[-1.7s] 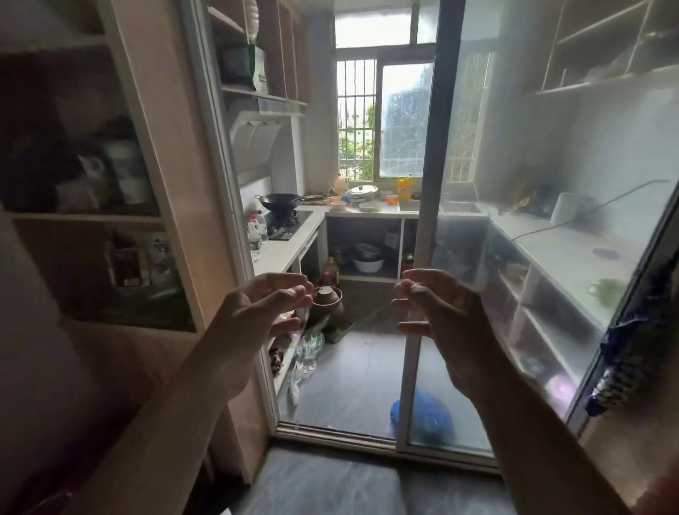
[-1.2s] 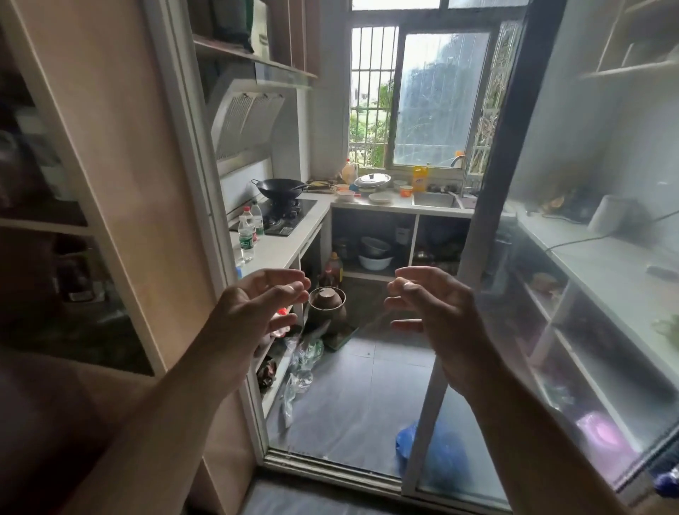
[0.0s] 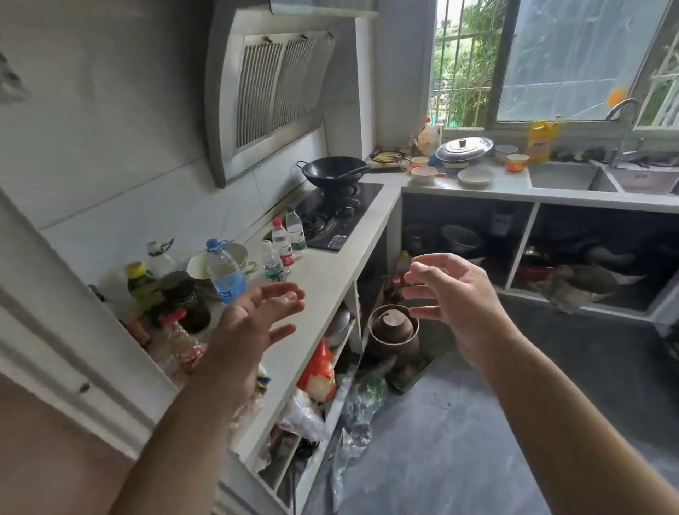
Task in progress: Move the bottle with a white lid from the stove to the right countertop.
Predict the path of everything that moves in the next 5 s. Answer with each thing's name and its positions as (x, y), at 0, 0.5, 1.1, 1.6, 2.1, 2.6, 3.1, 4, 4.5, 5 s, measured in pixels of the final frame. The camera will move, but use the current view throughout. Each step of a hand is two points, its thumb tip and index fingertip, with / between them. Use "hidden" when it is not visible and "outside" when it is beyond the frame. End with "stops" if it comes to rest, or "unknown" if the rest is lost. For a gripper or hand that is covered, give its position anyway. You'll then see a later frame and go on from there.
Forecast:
small clear bottle with white lid: (273, 263) (273, 263) (273, 263) (273, 263) (273, 263) (273, 263) (271, 264) (296, 217) (376, 199) (506, 199)
left hand: (290, 299)/(295, 291) (307, 256)/(308, 255) (298, 230)/(300, 228) (286, 232)/(288, 227) (266, 234)/(266, 237) (270, 250)/(269, 251) (267, 252)/(267, 257) (269, 221)/(271, 220) (353, 195)/(354, 193) (481, 184)/(483, 182)
right hand: (415, 264)/(410, 264) (359, 237)/(356, 236) (333, 210)/(331, 210) (314, 220)/(312, 220) (290, 240)/(288, 234) (276, 259)/(276, 246) (268, 266)/(266, 256) (293, 220)/(292, 211) (367, 200)/(372, 188) (495, 194)/(508, 184)

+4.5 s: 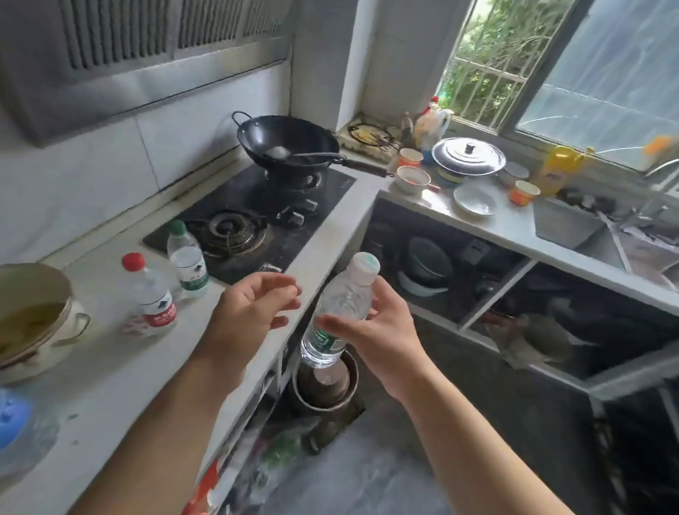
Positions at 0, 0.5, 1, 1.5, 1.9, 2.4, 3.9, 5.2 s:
small clear bottle with white lid: (339, 311) (652, 434) outside outside outside outside outside outside
left hand: (290, 290)/(295, 285) (578, 369)/(583, 362) outside outside outside outside outside outside
right hand: (317, 326)/(338, 286) (618, 427)/(642, 397) outside outside outside outside outside outside

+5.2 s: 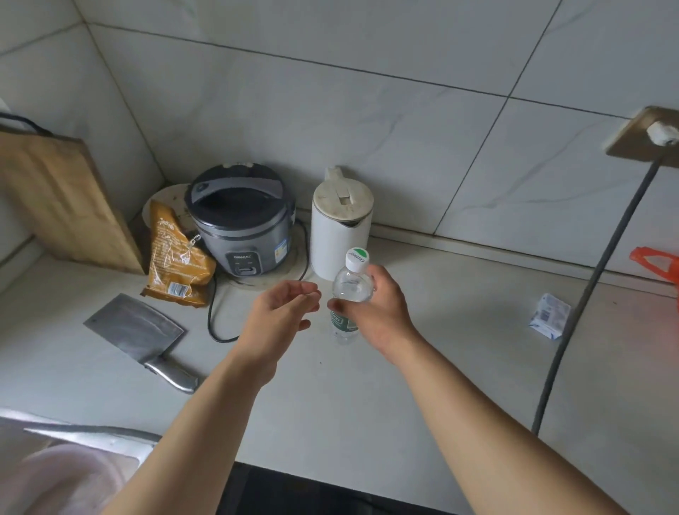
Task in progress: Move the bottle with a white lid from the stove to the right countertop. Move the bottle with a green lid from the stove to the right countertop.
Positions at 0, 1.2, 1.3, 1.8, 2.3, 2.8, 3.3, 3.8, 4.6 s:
small clear bottle with white lid: (350, 294) (308, 277) (307, 278) (305, 281) (301, 280) (302, 286) stops
left hand: (313, 296)/(317, 293) (276, 285)/(279, 281) (275, 284)/(278, 280) (269, 286)/(271, 283) (271, 286)/(273, 283) (270, 291)/(272, 288) (270, 297)/(274, 293) (287, 303)/(291, 299) (359, 343)/(359, 332)
right hand: (328, 302)/(351, 272) (292, 284)/(310, 260) (291, 284)/(309, 261) (289, 285)/(306, 264) (284, 286)/(304, 265) (283, 292)/(306, 269) (293, 303)/(321, 275) (316, 318)/(342, 288) (389, 344)/(411, 312)

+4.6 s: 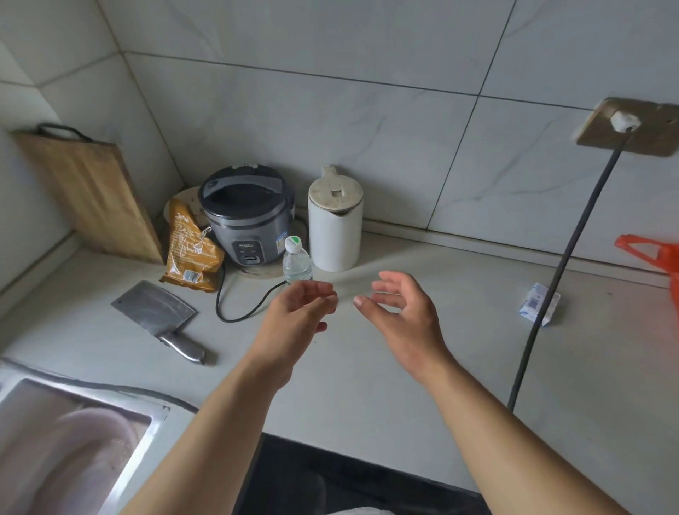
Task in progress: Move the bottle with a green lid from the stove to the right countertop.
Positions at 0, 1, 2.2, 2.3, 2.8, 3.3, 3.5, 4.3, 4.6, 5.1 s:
left hand: (332, 300)/(332, 292) outside unknown
right hand: (357, 299)/(378, 275) outside unknown

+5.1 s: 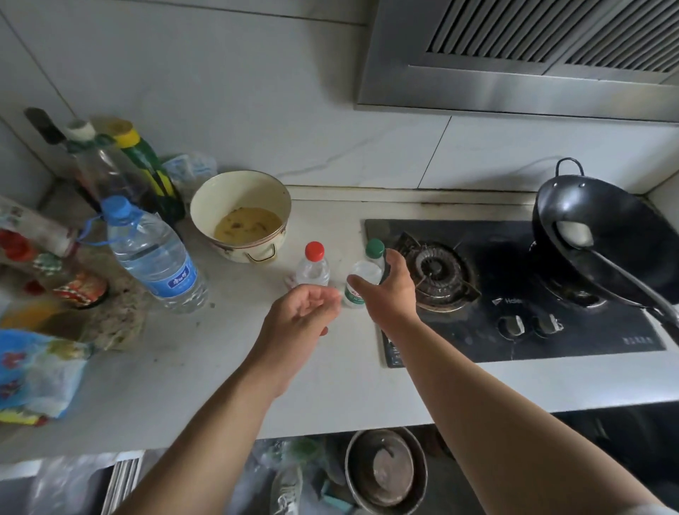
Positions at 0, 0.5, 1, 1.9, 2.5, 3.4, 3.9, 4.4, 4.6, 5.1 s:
small clear bottle with green lid: (363, 276) (356, 286) (376, 304) outside hidden hidden hidden hidden hidden hidden
left hand: (338, 295)/(339, 294) (314, 306)/(318, 303) (323, 312)/(328, 306) outside unknown
right hand: (349, 277)/(385, 251) (335, 291)/(359, 264) (354, 308)/(378, 288) outside unknown

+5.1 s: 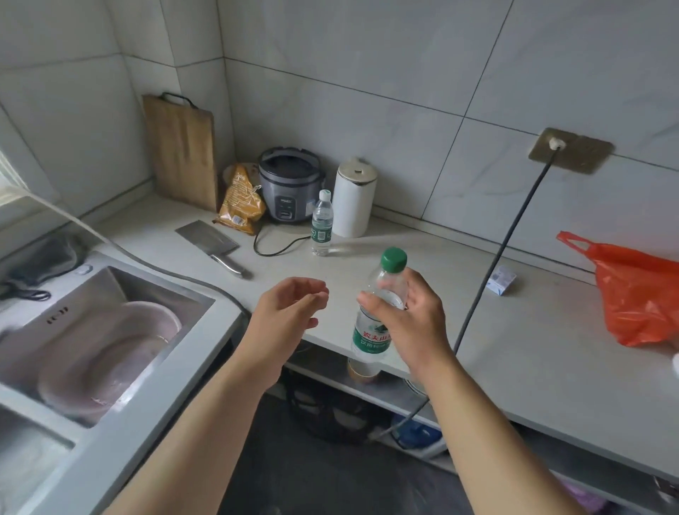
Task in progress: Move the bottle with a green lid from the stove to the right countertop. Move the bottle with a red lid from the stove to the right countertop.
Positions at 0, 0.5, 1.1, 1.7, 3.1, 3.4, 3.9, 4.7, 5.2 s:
small clear bottle with green lid: (380, 306) (352, 252) (366, 234) (350, 229) (349, 236) (349, 236) (349, 236) hidden hidden
left hand: (321, 292)/(326, 285) (305, 242)/(311, 237) (326, 220)/(329, 217) (318, 225)/(319, 222) (327, 253)/(331, 250) (373, 278)/(379, 274) (556, 412)/(571, 413) outside unknown
right hand: (362, 295)/(377, 280) (336, 239)/(350, 230) (352, 226)/(367, 220) (337, 219)/(353, 217) (367, 241)/(392, 232) (416, 268)/(440, 261) (640, 447)/(670, 449) unknown

